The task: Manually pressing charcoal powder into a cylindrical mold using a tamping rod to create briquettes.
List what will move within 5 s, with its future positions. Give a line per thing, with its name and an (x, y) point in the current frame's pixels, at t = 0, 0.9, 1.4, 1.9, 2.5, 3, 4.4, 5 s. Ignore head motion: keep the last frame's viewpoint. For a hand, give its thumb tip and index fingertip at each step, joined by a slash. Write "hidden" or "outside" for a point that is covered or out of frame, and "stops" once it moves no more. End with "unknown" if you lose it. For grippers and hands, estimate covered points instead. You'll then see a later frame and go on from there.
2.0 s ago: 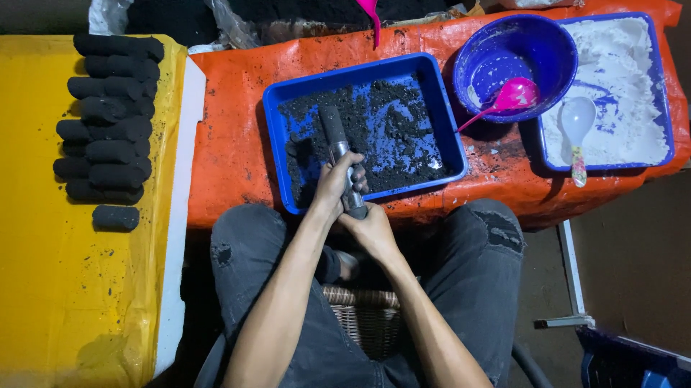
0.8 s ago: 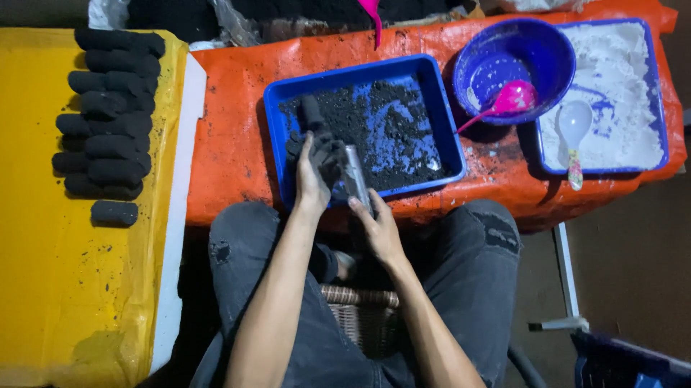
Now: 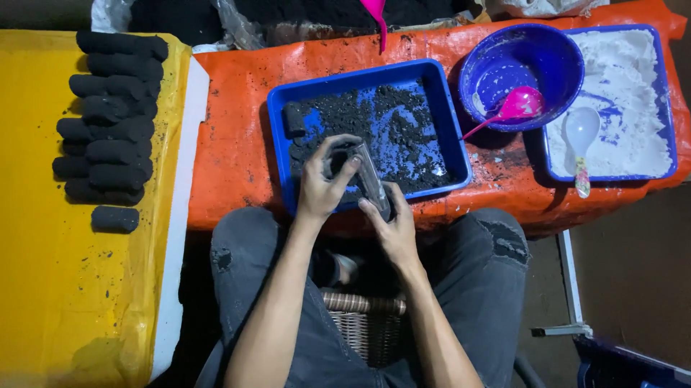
metal tube mold: (366, 172) (364, 168) (386, 175) (357, 166) (378, 177) (407, 152) (400, 130) (400, 130)
dark tamping rod: (381, 206) (390, 215) (398, 215) (382, 218) (391, 212) (433, 169) hidden (429, 166)
cylindrical charcoal briquette: (294, 119) (294, 119) (294, 119) (294, 119) (294, 119) (294, 119) (353, 125) (363, 133)
left hand: (363, 158)/(360, 138) (360, 145)/(346, 133) (381, 151)/(376, 142) (355, 142)/(344, 139) (381, 145)/(355, 144) (340, 139)/(330, 125) (363, 151)/(357, 100) (362, 167)/(366, 113)
right hand: (358, 202)/(369, 188) (382, 223)/(396, 222) (380, 202)/(389, 198) (364, 236)/(388, 214) (371, 213)/(401, 197) (423, 179)/(431, 154) (380, 143)/(382, 133) (359, 146)/(360, 149)

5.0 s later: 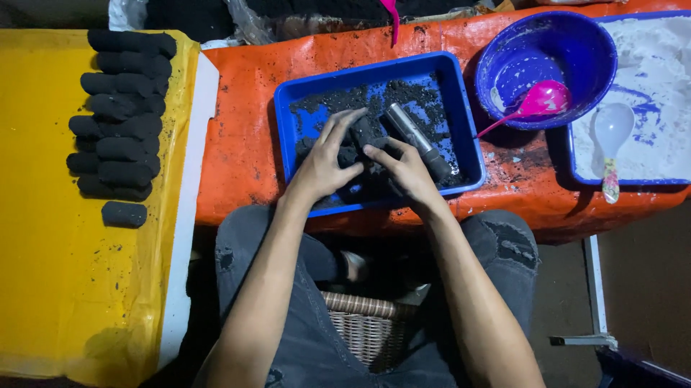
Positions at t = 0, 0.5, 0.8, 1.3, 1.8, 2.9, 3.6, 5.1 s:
metal tube mold: (408, 129) (408, 129) (408, 129) (408, 129) (408, 129) (409, 132) (370, 153) (334, 137)
dark tamping rod: (436, 165) (436, 165) (436, 165) (436, 165) (436, 165) (432, 160) (403, 158) (472, 121)
cylindrical charcoal briquette: (364, 134) (247, 151) (117, 184) (54, 226) (73, 211) (87, 207) stops
left hand: (364, 169)/(368, 113) (267, 177)/(224, 126) (146, 209)/(74, 161) (76, 234)/(26, 216) (72, 224)/(43, 208) (115, 104)/(131, 108) (354, 164)/(370, 139) (336, 154)/(332, 140)
right hand: (359, 148)/(363, 150) (369, 144)/(368, 148) (363, 152)/(364, 153) (368, 157)/(366, 158) (367, 158)/(368, 162) (419, 168)/(444, 142) (397, 159)/(394, 144) (526, 108)/(515, 117)

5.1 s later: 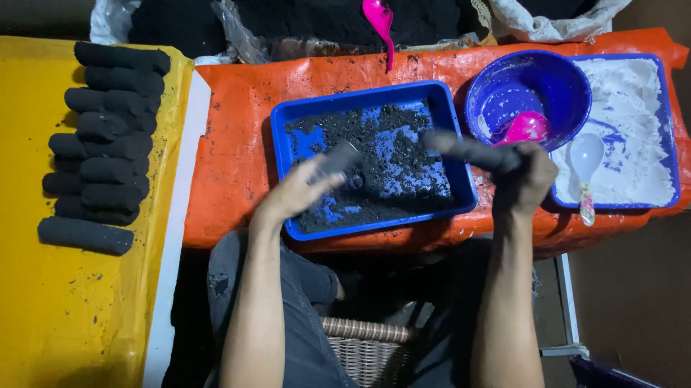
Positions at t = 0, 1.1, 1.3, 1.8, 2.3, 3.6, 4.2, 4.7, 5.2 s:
metal tube mold: (338, 163) (289, 116) (280, 111) (274, 114) (265, 114) (283, 120) (345, 149) (364, 144) (361, 145)
dark tamping rod: (475, 153) (413, 139) stops
left hand: (344, 181)/(336, 165) (300, 125)/(293, 122) (292, 120)/(284, 113) (286, 118)/(289, 123) (280, 118)/(282, 126) (296, 125)/(292, 132) (359, 159)/(346, 135) (371, 165)/(365, 132) (363, 170)/(364, 153)
right hand: (523, 143)/(513, 150) (313, 146)/(319, 112) (291, 184)/(292, 150) (293, 181)/(302, 183) (300, 204)/(297, 185) (311, 207)/(304, 204) (411, 112)/(387, 115) (371, 84)/(364, 99) (352, 120)/(346, 129)

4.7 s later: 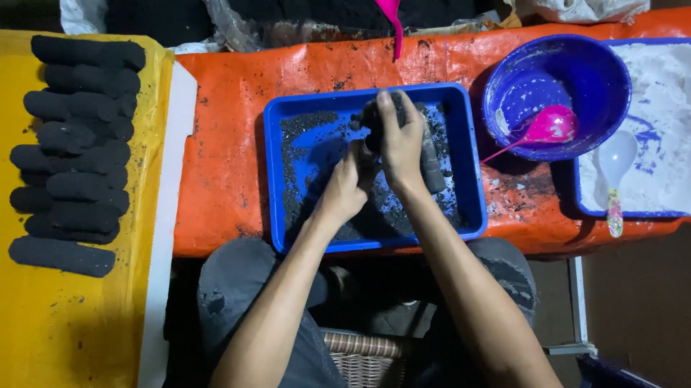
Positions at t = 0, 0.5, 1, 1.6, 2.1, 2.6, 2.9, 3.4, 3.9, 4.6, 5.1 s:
metal tube mold: (367, 153) (364, 154) (361, 154) (355, 160) stops
left hand: (375, 175)/(369, 139) (366, 181)/(367, 161) (361, 178)/(362, 147) (362, 178)/(358, 159) (357, 177)/(355, 155) (367, 176)/(357, 158) (367, 179)/(357, 159) (366, 176)/(356, 159) (365, 177)/(355, 160) (350, 179)/(357, 153) (356, 177)/(354, 171)
right hand: (376, 91)/(368, 106) (354, 132)/(347, 140) (359, 156)/(364, 156) (345, 228)/(353, 188) (302, 248)/(303, 237) (384, 236)/(387, 241) (405, 220)/(433, 209) (299, 243)/(307, 229) (306, 230)/(319, 227) (386, 88)/(371, 104) (342, 133)/(338, 140)

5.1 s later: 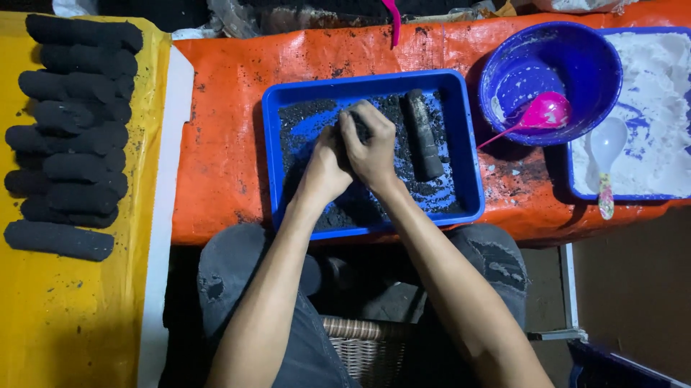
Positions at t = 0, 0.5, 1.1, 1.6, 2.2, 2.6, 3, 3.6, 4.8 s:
left hand: (357, 157)/(355, 151) (356, 161)/(354, 146) (353, 161)/(348, 145) (354, 158)/(345, 147) (361, 156)/(349, 149) (361, 160)/(349, 147) (359, 160)/(351, 145) (353, 155)/(352, 143) (350, 160)/(347, 139)
right hand: (344, 112)/(339, 119) (372, 136)/(378, 118) (313, 225)/(332, 183) (305, 233)/(314, 231) (392, 202)/(414, 195) (304, 228)/(311, 216) (303, 222)/(317, 221) (404, 73)/(394, 95) (355, 138)/(342, 123)

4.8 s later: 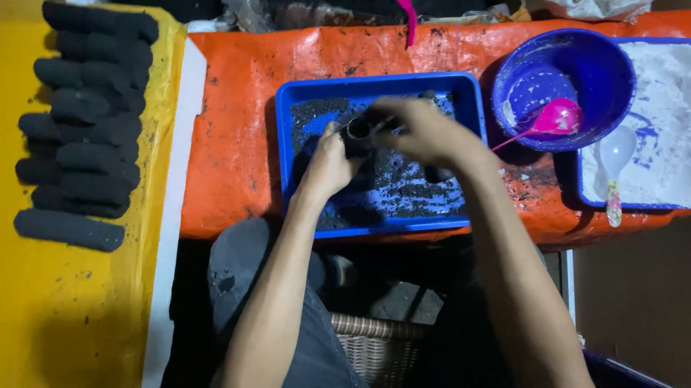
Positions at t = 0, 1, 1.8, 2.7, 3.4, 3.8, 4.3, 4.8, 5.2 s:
left hand: (364, 158)/(362, 137) (365, 159)/(356, 144) (367, 159)/(361, 146) (367, 158)/(360, 144) (361, 154)/(360, 142) (363, 154)/(361, 145) (354, 160)/(354, 142) (347, 152)/(345, 132) (366, 156)/(364, 152)
right hand: (375, 137)/(361, 122) (315, 230)/(314, 214) (389, 202)/(406, 184) (368, 187)/(367, 196) (369, 72)/(370, 96) (349, 113)/(343, 122) (370, 161)/(362, 147) (365, 155)/(368, 148) (385, 152)/(365, 145)

